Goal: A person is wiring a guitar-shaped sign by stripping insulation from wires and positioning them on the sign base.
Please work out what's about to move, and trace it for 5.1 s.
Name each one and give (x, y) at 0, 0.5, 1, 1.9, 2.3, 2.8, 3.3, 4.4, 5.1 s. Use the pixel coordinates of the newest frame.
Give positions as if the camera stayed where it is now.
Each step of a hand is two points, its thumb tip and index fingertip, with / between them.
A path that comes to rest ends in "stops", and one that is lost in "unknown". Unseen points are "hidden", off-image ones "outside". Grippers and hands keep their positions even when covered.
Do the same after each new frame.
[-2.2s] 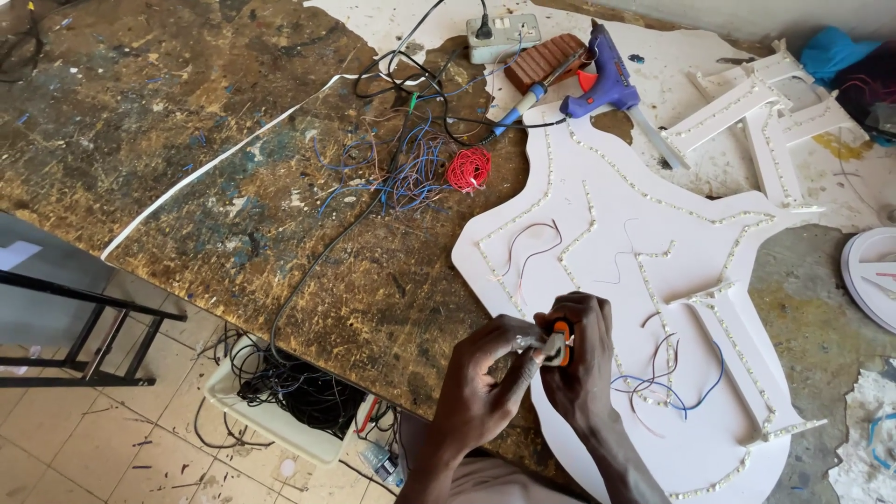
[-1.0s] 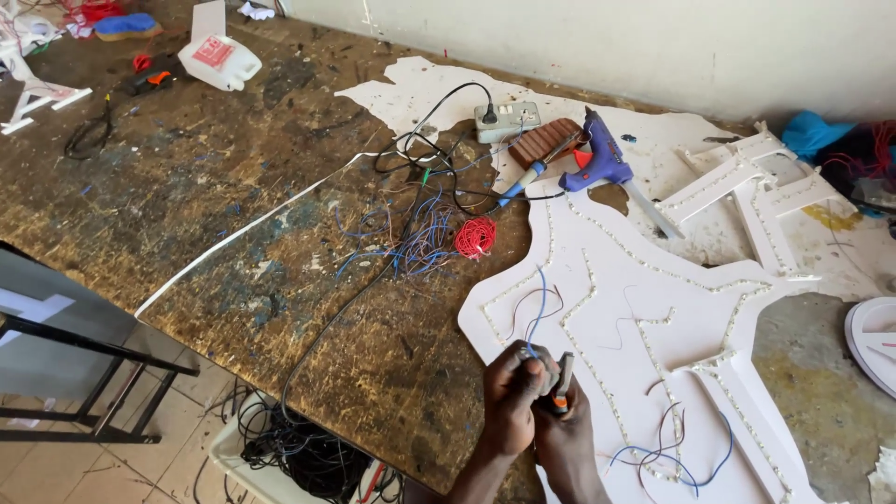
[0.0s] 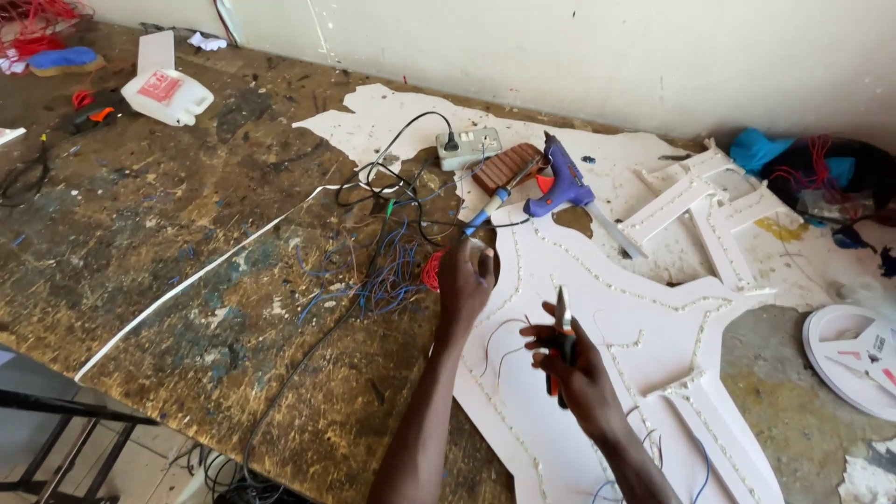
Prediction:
orange and black pliers: (561, 343) (537, 264) (538, 265) (544, 269) (546, 270) (552, 283) (595, 362) (592, 383) (590, 378)
blue soldering iron: (496, 202) (493, 201) (482, 202) (479, 212) stops
short blue wire: (504, 225) (506, 234) (508, 242) (500, 262) (499, 260) (448, 267) (544, 324) (542, 364) (553, 373)
left hand: (488, 252)/(484, 250) (482, 236)/(465, 236) (486, 240)/(475, 220) (474, 246)/(462, 254) (480, 251)/(461, 244) (476, 296)/(482, 304) (554, 358)/(556, 389) (537, 344)/(542, 344) (551, 354)/(559, 347)
right hand: (539, 356)/(544, 307) (522, 278)/(524, 253) (520, 279)/(526, 253) (526, 280)/(534, 253) (527, 280)/(535, 253) (535, 285)/(539, 262) (579, 356)/(567, 347) (572, 376)/(564, 362) (573, 383)/(566, 359)

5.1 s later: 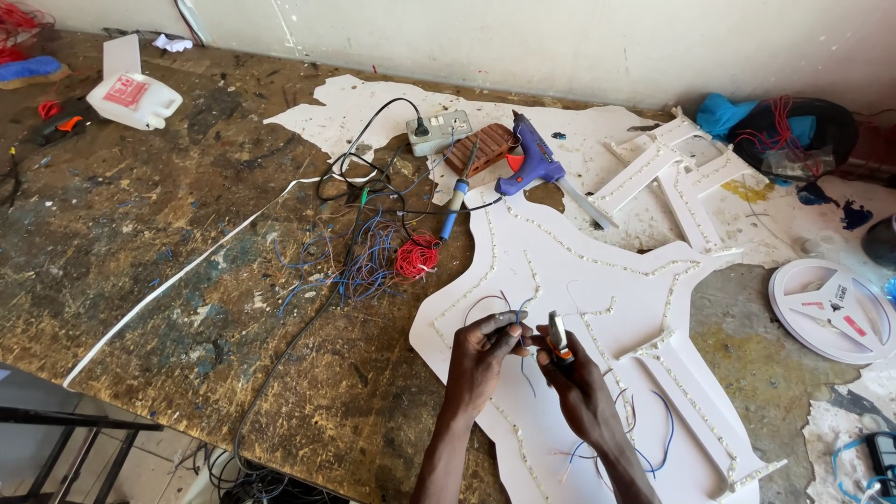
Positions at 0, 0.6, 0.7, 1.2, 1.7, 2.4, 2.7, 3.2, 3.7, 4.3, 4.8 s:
orange and black pliers: (559, 346) (545, 341) (543, 341) (551, 342) (536, 333) (587, 305) (566, 230) (539, 204) (545, 204) (561, 222) (643, 336)
short blue wire: (522, 343) (531, 330) (533, 331) (541, 335) (476, 294) (486, 235) hidden hidden hidden (464, 309) (471, 327)
left hand: (518, 325)/(528, 318) (523, 339)/(533, 340) (523, 339)/(528, 351) (536, 338)/(527, 367) (496, 322)/(501, 324) (515, 236)/(513, 227) (529, 228)/(519, 180) (520, 222)/(511, 182) (512, 209)/(511, 178) (444, 284)/(491, 286) (492, 330)/(495, 333)
right hand: (542, 351)/(536, 330) (534, 353)/(543, 362) (535, 353)/(536, 348) (538, 357)/(543, 355) (518, 367)/(524, 350) (570, 291)/(584, 285) (550, 226)/(562, 220) (529, 205)/(541, 202) (536, 208)/(545, 211) (539, 234)/(537, 216) (637, 343)/(635, 307)

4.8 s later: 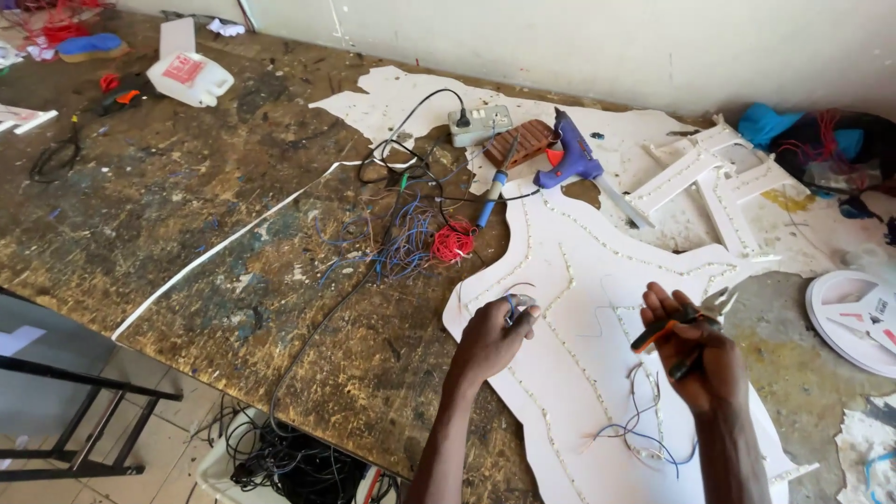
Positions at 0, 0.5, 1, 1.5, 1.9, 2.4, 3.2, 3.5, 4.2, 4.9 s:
orange and black pliers: (683, 329) (643, 362) (641, 365) (672, 364) (699, 369) (754, 385) (697, 397) (641, 371) (630, 369) (538, 360)
short blue wire: (511, 308) (522, 352) (528, 345) (513, 281) (557, 296) (544, 307) stops
curved dark red wire: (521, 287) (521, 287) (521, 287) (521, 285) (566, 299) (565, 308) stops
left hand: (536, 309)/(535, 315) (516, 328)/(514, 309) (519, 360)/(514, 361) (503, 297)/(504, 294) (547, 309)/(543, 307) (573, 337)/(573, 331) (533, 329)/(537, 330) (470, 276)/(464, 262) (510, 285)/(520, 275) (420, 305)/(419, 297)
right hand: (676, 335)/(676, 300) (639, 355)/(622, 322) (630, 358)/(624, 328) (658, 359)/(657, 329) (689, 361)/(686, 326) (726, 383)/(734, 347) (674, 408)/(666, 404) (617, 377)/(607, 354) (606, 369)/(599, 352) (515, 360)/(512, 343)

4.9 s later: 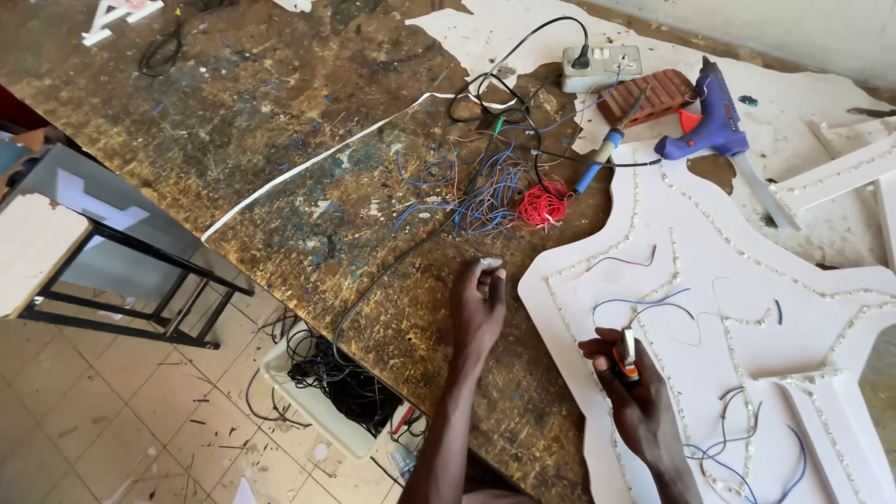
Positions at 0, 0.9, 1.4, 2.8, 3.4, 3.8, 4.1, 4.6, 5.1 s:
orange and black pliers: (626, 363) (638, 375) (641, 374) (636, 381) (621, 380) (636, 372) (610, 370) (579, 365) (615, 360)
short blue wire: hidden (455, 275) (536, 296) (597, 337) (590, 374) (538, 362) (543, 303) (482, 268) (568, 335)
left hand: (499, 272)/(499, 263) (433, 271)/(434, 264) (552, 340)/(562, 334) (617, 391)/(620, 383) (611, 381)/(599, 372) (613, 363)/(623, 355) (589, 348)/(590, 373) (516, 296)/(531, 308) (579, 337)/(585, 331)
right hand: (600, 358)/(597, 336) (606, 369)/(602, 382) (608, 371)/(600, 382) (623, 369)/(626, 357) (611, 369)/(619, 364) (597, 365)/(613, 371) (569, 373)/(588, 378) (551, 366)/(562, 332) (591, 373)/(586, 331)

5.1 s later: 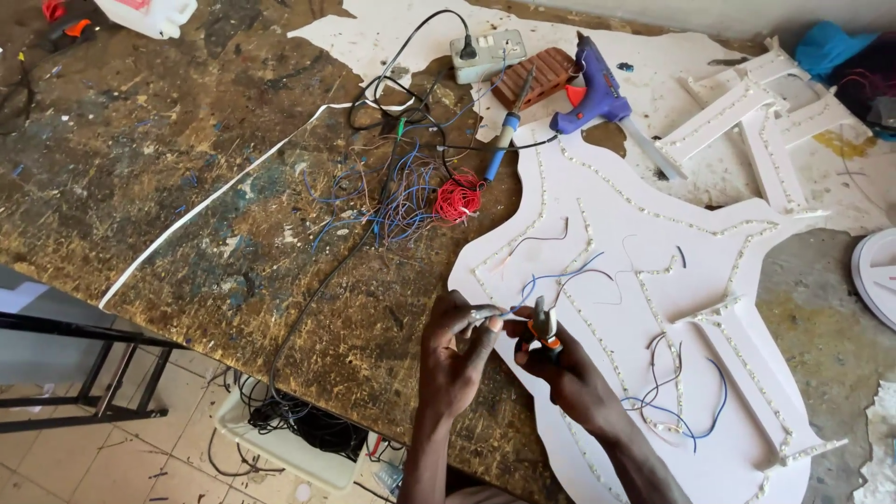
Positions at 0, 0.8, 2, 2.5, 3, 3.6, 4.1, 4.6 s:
orange and black pliers: (545, 333) (550, 332) (586, 321) (666, 329) (604, 334) (498, 332) (477, 354) (515, 336)
short blue wire: (504, 318) (515, 324) hidden (602, 274) (600, 296) stops
left hand: (498, 322)/(505, 314) (507, 324)/(497, 301) (505, 251)/(512, 281) (602, 278)/(575, 308) (560, 309)/(575, 308) (417, 270)/(419, 263) (402, 238)/(402, 235) (375, 286)/(373, 283)
right hand: (525, 352)/(515, 312) (526, 346)/(533, 353) (555, 322)/(576, 304) (642, 330)/(656, 299) (578, 358)/(564, 328) (476, 339)/(472, 322) (461, 357)/(458, 337) (485, 340)/(485, 329)

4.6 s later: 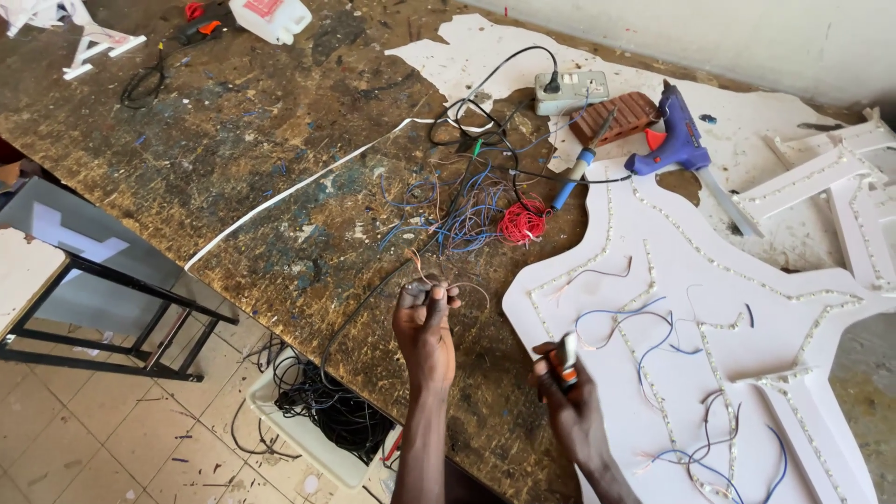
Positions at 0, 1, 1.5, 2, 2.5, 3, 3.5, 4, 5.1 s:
orange and black pliers: (566, 365) (587, 378) (657, 380) (791, 348) (750, 368) (711, 367) (639, 359) (631, 352) (566, 353)
thin brown wire: (455, 284) (521, 352) (574, 360) (662, 297) (653, 294) (653, 283) stops
left hand: (440, 292)/(438, 289) (490, 328)/(494, 325) (530, 337)/(534, 342) (617, 294)/(618, 294) (612, 292)/(615, 298) (604, 290)/(607, 294) (608, 313)/(612, 288) (477, 278)/(478, 276) (497, 349)/(497, 348)
right hand: (536, 364)/(535, 354) (557, 386)/(561, 397) (626, 383)/(627, 393) (758, 324)/(754, 308) (722, 348)/(713, 333) (688, 349)/(686, 353) (652, 377)/(642, 352) (607, 339)/(602, 330) (551, 339)/(525, 338)

